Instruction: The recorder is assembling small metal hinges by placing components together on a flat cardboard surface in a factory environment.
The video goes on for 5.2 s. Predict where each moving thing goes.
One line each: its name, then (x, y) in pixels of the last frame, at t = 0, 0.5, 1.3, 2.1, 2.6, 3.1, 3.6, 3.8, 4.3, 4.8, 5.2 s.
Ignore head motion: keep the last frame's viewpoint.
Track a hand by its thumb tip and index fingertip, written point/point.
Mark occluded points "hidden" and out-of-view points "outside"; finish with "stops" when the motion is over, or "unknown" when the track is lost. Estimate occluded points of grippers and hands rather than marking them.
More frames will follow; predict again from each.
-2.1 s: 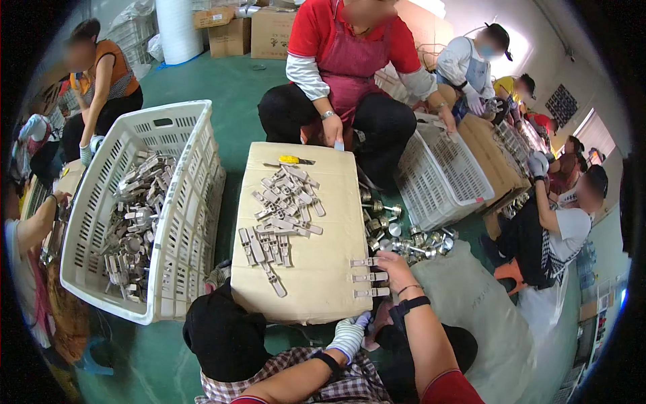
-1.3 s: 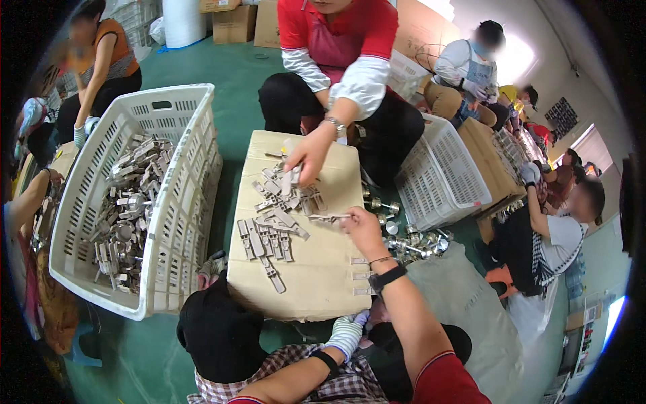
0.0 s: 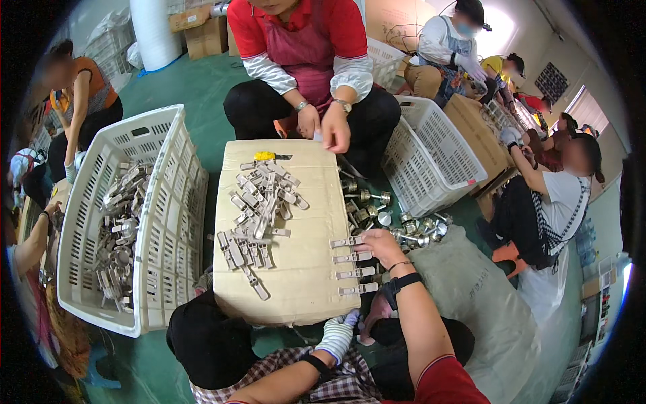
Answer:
small metal hinge: hidden hidden hidden (292, 198) (352, 196) (346, 226) stops
right hand: (362, 237)/(358, 237) (360, 237)/(357, 237) (363, 239)/(360, 239) (308, 201)/(311, 199) (368, 199)/(366, 198) (358, 222)/(356, 222) (356, 223)/(353, 222) (356, 224)/(353, 223) (356, 224)/(354, 224) (356, 225)/(354, 227) (348, 209)/(351, 200)

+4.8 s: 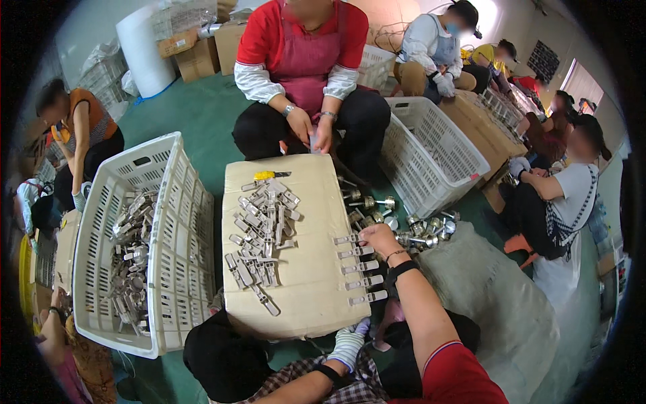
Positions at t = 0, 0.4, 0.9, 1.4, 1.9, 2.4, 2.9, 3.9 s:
small metal hinge: hidden hidden (299, 209) (348, 206) (344, 227) (345, 225) (344, 226) hidden
left hand: (366, 320)/(366, 318) (369, 319)/(370, 317) (370, 317)/(375, 314) (370, 321)/(370, 319) (368, 322)/(368, 317) (367, 322)/(368, 318) (367, 323)/(368, 319) (354, 323)/(353, 316)
right hand: (361, 234)/(359, 236) (350, 219)/(353, 211) (301, 211)/(303, 207) (362, 204)/(360, 204) (357, 220)/(355, 222) (356, 219)/(354, 221) (356, 220)/(355, 222) (343, 224)/(346, 205)

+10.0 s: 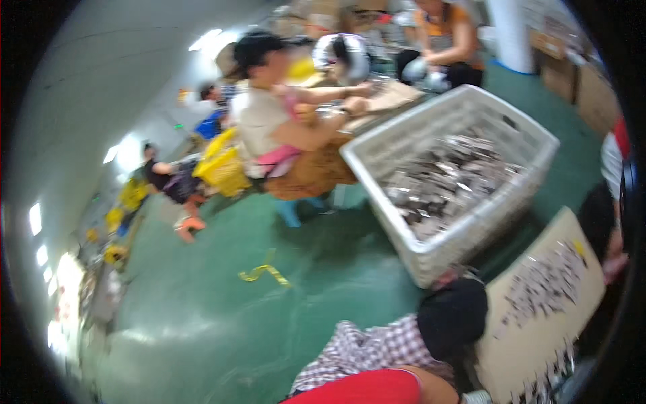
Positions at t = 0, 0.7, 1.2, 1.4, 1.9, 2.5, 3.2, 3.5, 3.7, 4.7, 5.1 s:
left hand: outside (487, 398)/(485, 399) (478, 400)/(481, 400) (481, 402)/(480, 402) (484, 402)/(481, 403) (485, 403)/(482, 403) (488, 403)/outside (488, 403)/outside outside (490, 403)/outside (499, 381)/(507, 366)

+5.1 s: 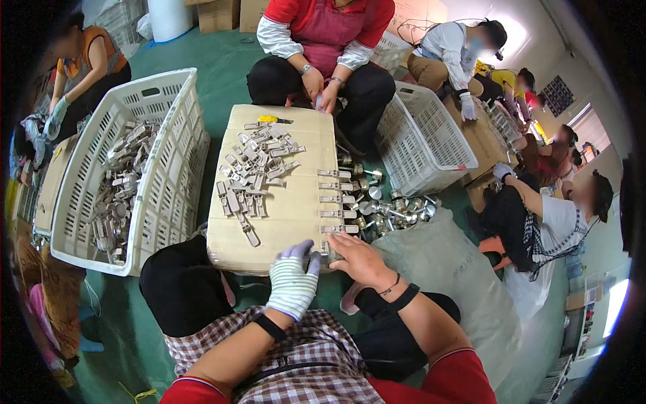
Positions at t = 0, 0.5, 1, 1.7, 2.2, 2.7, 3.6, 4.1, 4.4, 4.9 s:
round metal part with stem: (328, 256) (327, 254) (327, 254) (331, 245) (330, 237) (331, 231) (327, 222) (329, 219) (331, 211) (333, 208)
left hand: (316, 257)/(307, 243) (307, 259)/(308, 255) (310, 257)/(308, 255) (319, 248)/(309, 249) (316, 238)/(312, 238) (315, 231)/(311, 233) (311, 221)/(306, 222) (312, 221)/(309, 224) (317, 215)/(313, 211) (320, 211)/(312, 213)
right hand: (333, 265)/(331, 234) (332, 266)/(331, 230) (338, 273)/(334, 243) (339, 260)/(332, 229) (336, 253)/(331, 222) (334, 240)/(332, 220) (337, 240)/(333, 203) (338, 234)/(332, 205) (338, 229)/(333, 202) (339, 223)/(332, 194)

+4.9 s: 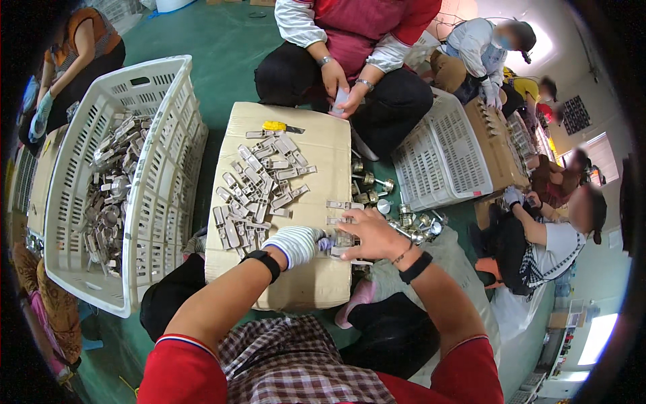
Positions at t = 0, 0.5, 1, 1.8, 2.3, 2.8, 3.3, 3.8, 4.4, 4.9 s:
round metal part with stem: (340, 241) (337, 243) (337, 235) (336, 222) (333, 221) (336, 220) (338, 211) (336, 196) (336, 183) (338, 168)
left hand: (326, 244)/(317, 242) (326, 245)/(315, 244) (323, 240)/(318, 238) (325, 224)/(316, 225) (328, 238)/(319, 209) (346, 244)/(321, 218) (344, 225)/(316, 214) (341, 208)/(329, 196) (339, 192)/(332, 186) (345, 181)/(325, 175)
right hand: (345, 260)/(341, 224) (344, 261)/(340, 229) (343, 256)/(340, 226) (346, 238)/(343, 206) (347, 231)/(341, 201) (343, 231)/(339, 204) (345, 238)/(348, 199) (342, 208)/(345, 188) (346, 202)/(342, 167) (344, 181)/(338, 159)

